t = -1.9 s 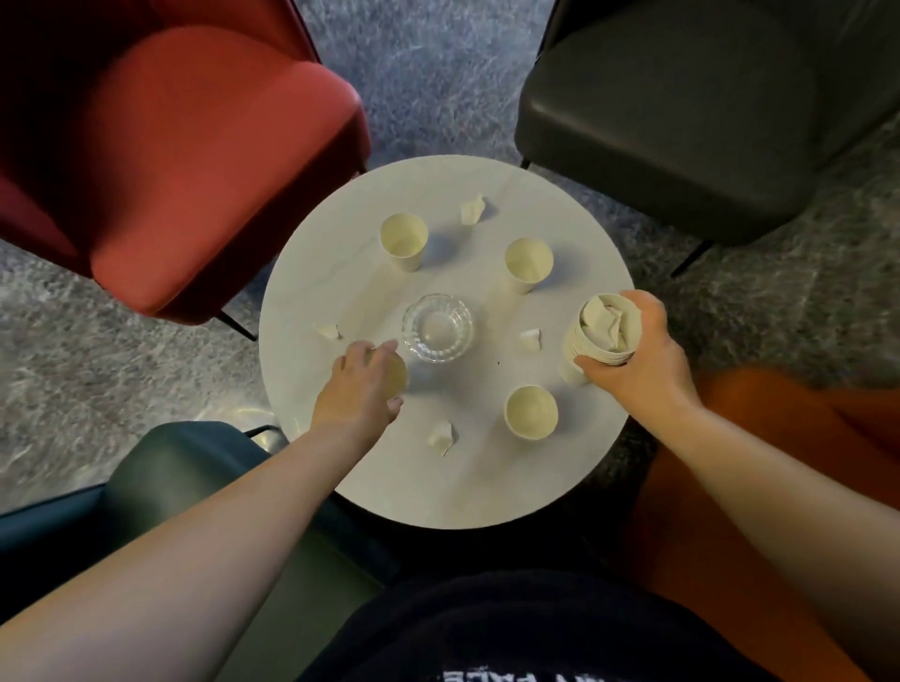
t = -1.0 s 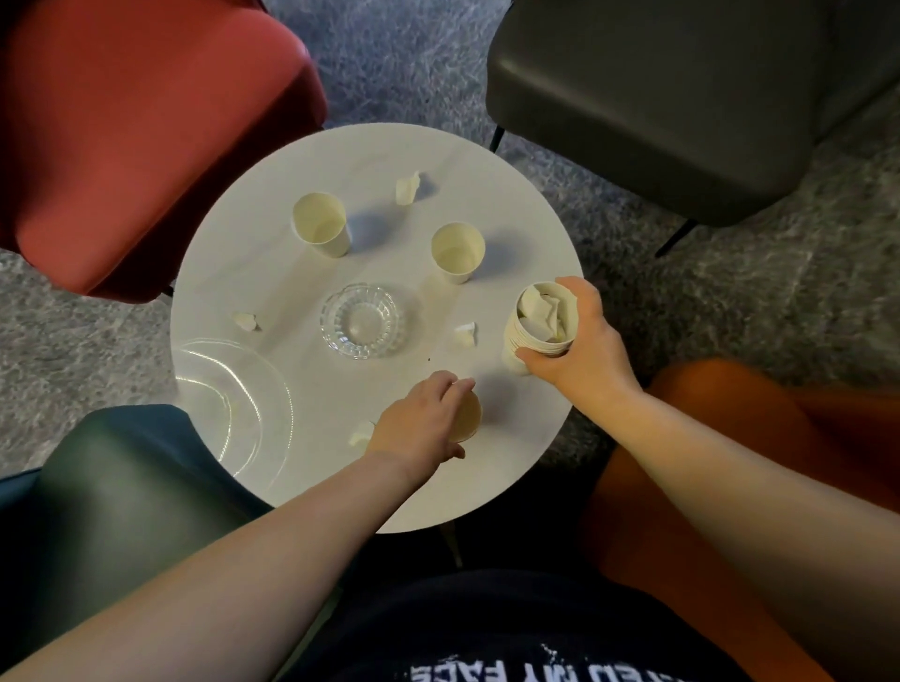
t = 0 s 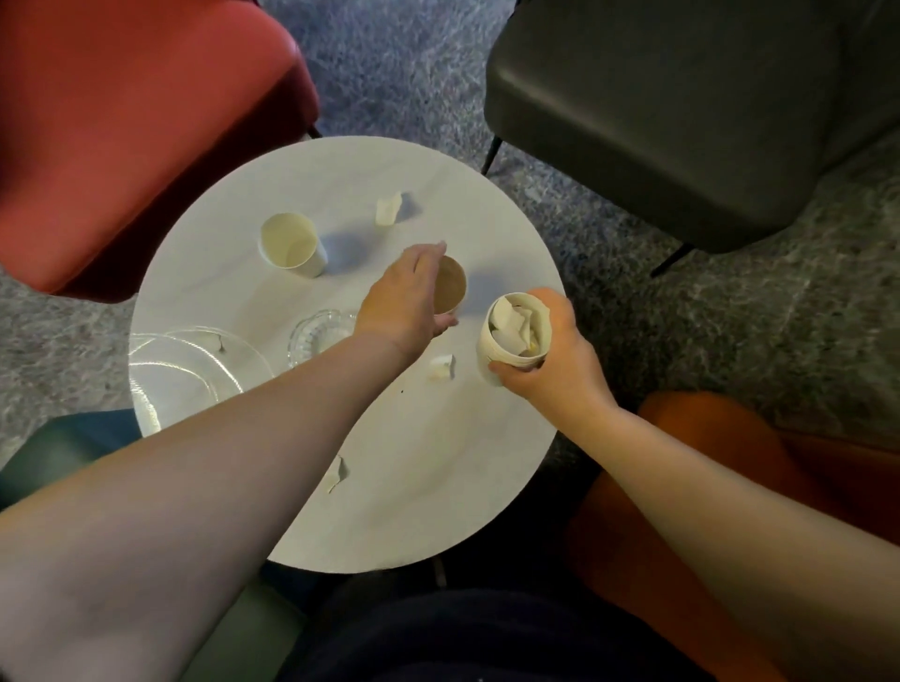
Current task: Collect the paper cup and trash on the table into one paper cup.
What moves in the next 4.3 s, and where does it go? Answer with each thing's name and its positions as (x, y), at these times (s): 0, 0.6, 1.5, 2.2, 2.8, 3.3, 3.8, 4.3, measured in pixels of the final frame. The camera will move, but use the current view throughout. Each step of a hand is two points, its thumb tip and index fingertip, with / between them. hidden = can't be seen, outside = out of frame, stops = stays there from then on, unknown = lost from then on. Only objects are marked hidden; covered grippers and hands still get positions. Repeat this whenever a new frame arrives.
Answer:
stack of paper cups holding paper scraps: (513, 333) (473, 310) (472, 268) (384, 280) stops
white paper cup: (444, 284) (286, 213) (403, 294) hidden hidden hidden hidden hidden
white paper scrap: (210, 342) (210, 342) (210, 342) (215, 343) (220, 344) (255, 312) (337, 271) hidden
left hand: (454, 317)/(437, 241) (317, 232)/(233, 165) (405, 328)/(397, 253) (269, 342)/(228, 276) (212, 356)/(224, 334) (241, 315)/(242, 313) (344, 273)/(349, 257) (331, 457)/(332, 435)
right hand: (492, 365)/(525, 296) (452, 344)/(486, 270) (446, 302)/(509, 221) (366, 315)/(391, 236) (377, 322)/(397, 242) (372, 320)/(395, 241) stops

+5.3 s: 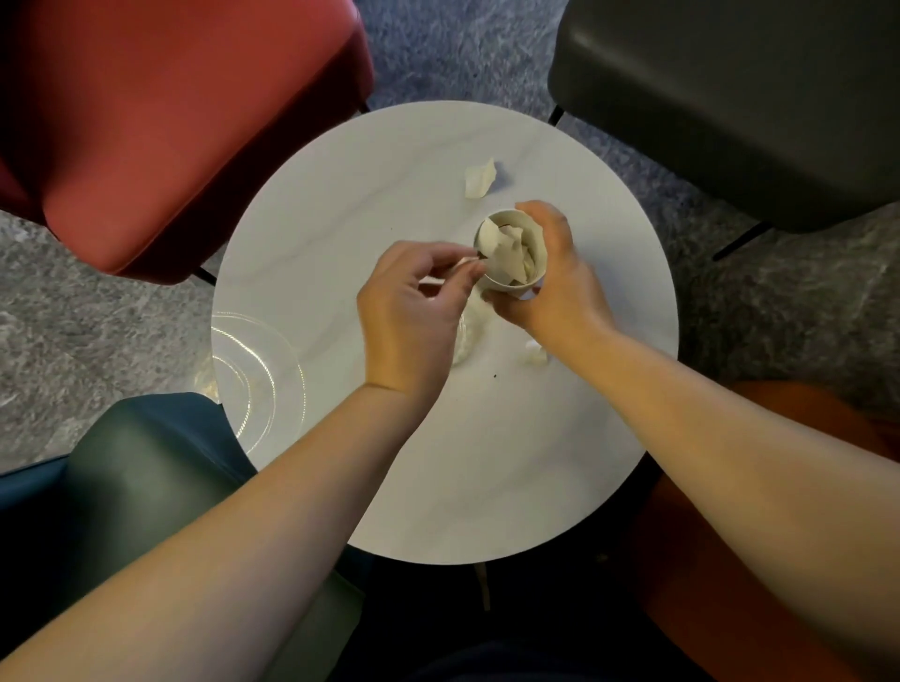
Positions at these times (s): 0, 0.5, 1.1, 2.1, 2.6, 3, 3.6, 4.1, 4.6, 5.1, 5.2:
stack of paper cups holding paper scraps: (508, 253) (526, 256) (591, 255) (578, 247) (573, 242) (570, 230) (573, 229) (569, 236) (578, 250) (570, 254) (572, 255)
white paper scrap: (534, 352) (534, 352) (542, 342) (512, 256) (579, 236) (575, 226) (578, 225) (576, 233) hidden hidden hidden
white paper scrap: (480, 179) (480, 179) (480, 179) (480, 179) (480, 179) (479, 181) (485, 227) (571, 173) (571, 233) (566, 248) (567, 249)
left hand: (475, 265)/(473, 256) (463, 289)/(464, 277) (535, 354)/(532, 341) (516, 257)/(503, 254) (536, 207)/(535, 189) (481, 198)/(470, 171) (469, 212)/(475, 218) (547, 157)/(560, 137) (570, 261)/(575, 242) (524, 241)/(531, 215) (524, 251)/(540, 229)
right hand: (481, 292)/(515, 212) (509, 296)/(540, 209) (570, 297)/(605, 204) (557, 290)/(592, 196) (548, 283)/(583, 193) (549, 269)/(583, 183) (549, 269)/(585, 181) (546, 278)/(581, 186) (549, 288)/(579, 206) (542, 302)/(589, 218) (540, 302)/(585, 226)

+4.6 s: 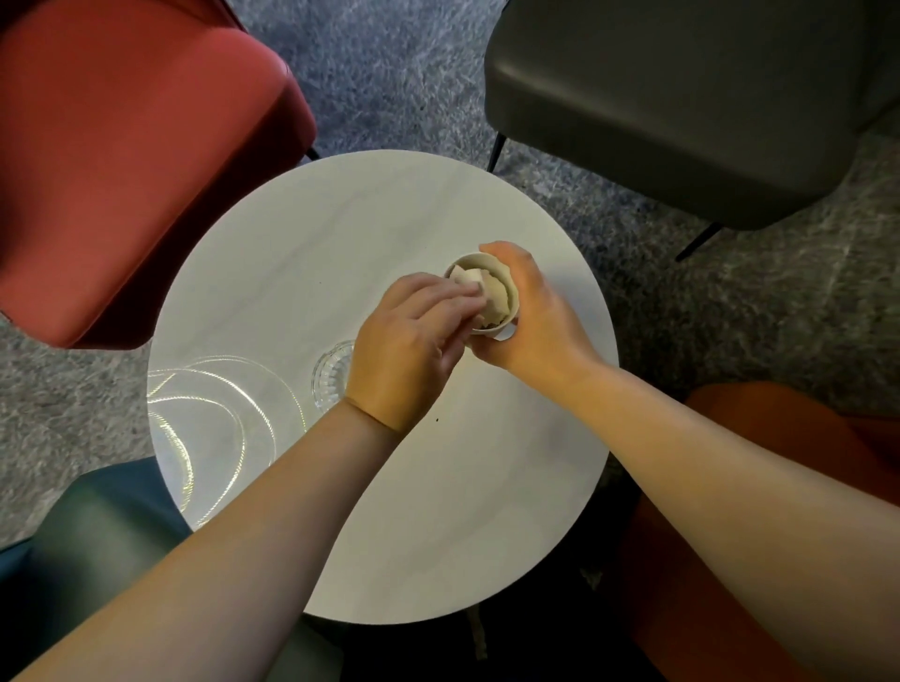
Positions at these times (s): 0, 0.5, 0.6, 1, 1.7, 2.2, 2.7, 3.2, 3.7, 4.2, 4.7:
stack of paper cups holding paper scraps: (485, 295) (481, 299) (481, 300) (481, 303) (519, 310) (604, 111) outside outside outside outside outside
left hand: (471, 312)/(474, 292) (426, 295)/(434, 266) (429, 304)/(446, 278) (416, 318)/(444, 282) (338, 354)/(329, 300) (390, 305)/(357, 279) (449, 271)/(407, 255) (469, 174)/(424, 161) outside outside outside
right hand: (461, 336)/(480, 253) (461, 348)/(495, 262) (459, 348)/(490, 270) (464, 354)/(488, 270) (486, 381)/(538, 247) (578, 208)/(620, 26) (640, 83)/outside outside outside outside outside

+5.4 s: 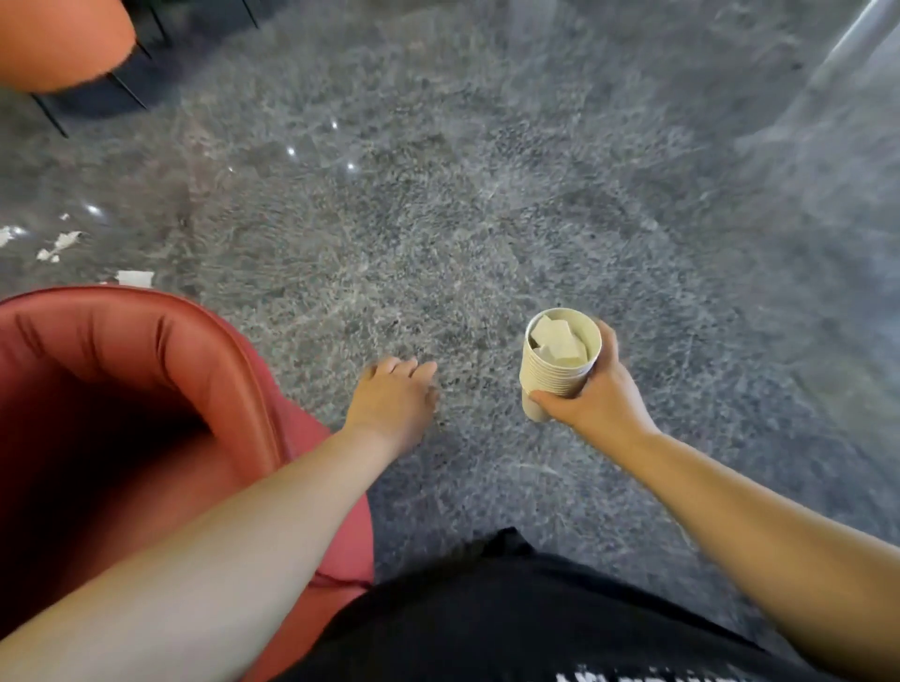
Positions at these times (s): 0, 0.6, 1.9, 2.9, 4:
stack of paper cups holding paper scraps: (558, 360) (482, 133) outside outside outside
left hand: (430, 389)/(428, 364) (399, 199)/(394, 191) outside outside outside
right hand: (531, 396)/(574, 320) (466, 164)/(489, 100) outside outside outside

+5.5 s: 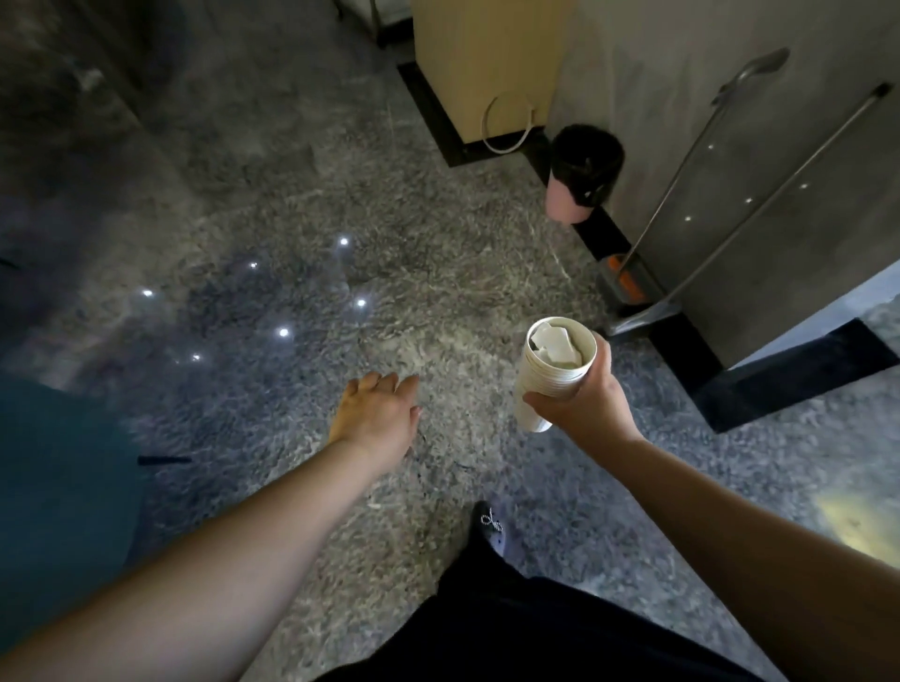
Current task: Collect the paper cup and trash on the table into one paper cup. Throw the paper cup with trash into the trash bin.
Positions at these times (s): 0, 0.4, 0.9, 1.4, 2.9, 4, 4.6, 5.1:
stack of paper cups holding paper scraps: (554, 368) (567, 262) (573, 174) (594, 108) (619, 104) (575, 188) stops
left hand: (418, 404)/(411, 374) (451, 260)/(447, 243) (473, 141)/(475, 134) (514, 67)/(518, 62) (578, 55)/(586, 50) (564, 115)/(574, 109) (603, 30)/(615, 32) (635, 42)/(645, 45)
right hand: (524, 400)/(569, 336) (541, 248)/(580, 197) (539, 130)/(584, 93) (568, 58)/(606, 25) (607, 48)/(638, 38) (587, 132)/(601, 139) (621, 59)/(631, 62) (634, 100)/(641, 106)

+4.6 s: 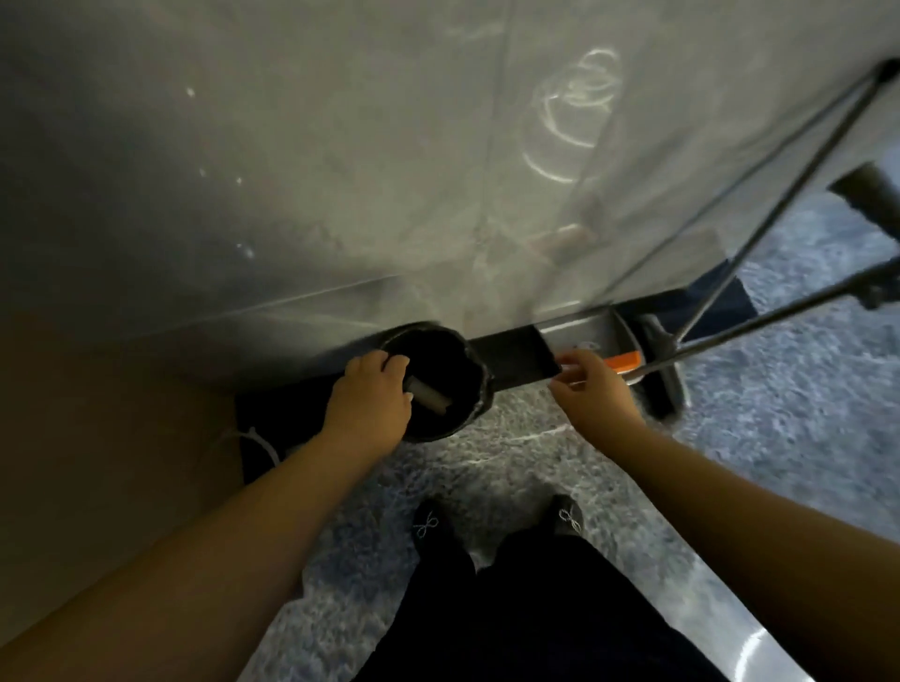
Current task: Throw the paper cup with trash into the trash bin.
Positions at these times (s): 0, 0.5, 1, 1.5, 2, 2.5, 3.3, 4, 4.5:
gray long-handled dustpan with orange comb: (596, 347) (596, 347) (596, 347) (596, 347) outside (894, 207) (860, 309) (895, 415) (890, 408)
gray broom with metal handle: (667, 360) (667, 360) (667, 360) (667, 360) (667, 360) (671, 352) (665, 366) (679, 421) (678, 427)
left hand: (410, 387)/(401, 352) (624, 379)/(599, 348) (877, 260)/(845, 212) outside/(880, 147) (883, 181)/(853, 135) (866, 174)/(836, 132) (864, 266)/(861, 211) outside (892, 378)/outside
right hand: (551, 382)/(554, 361) (811, 435)/(804, 418) outside outside outside (884, 88)/(897, 79) outside outside (791, 492)/(788, 478)

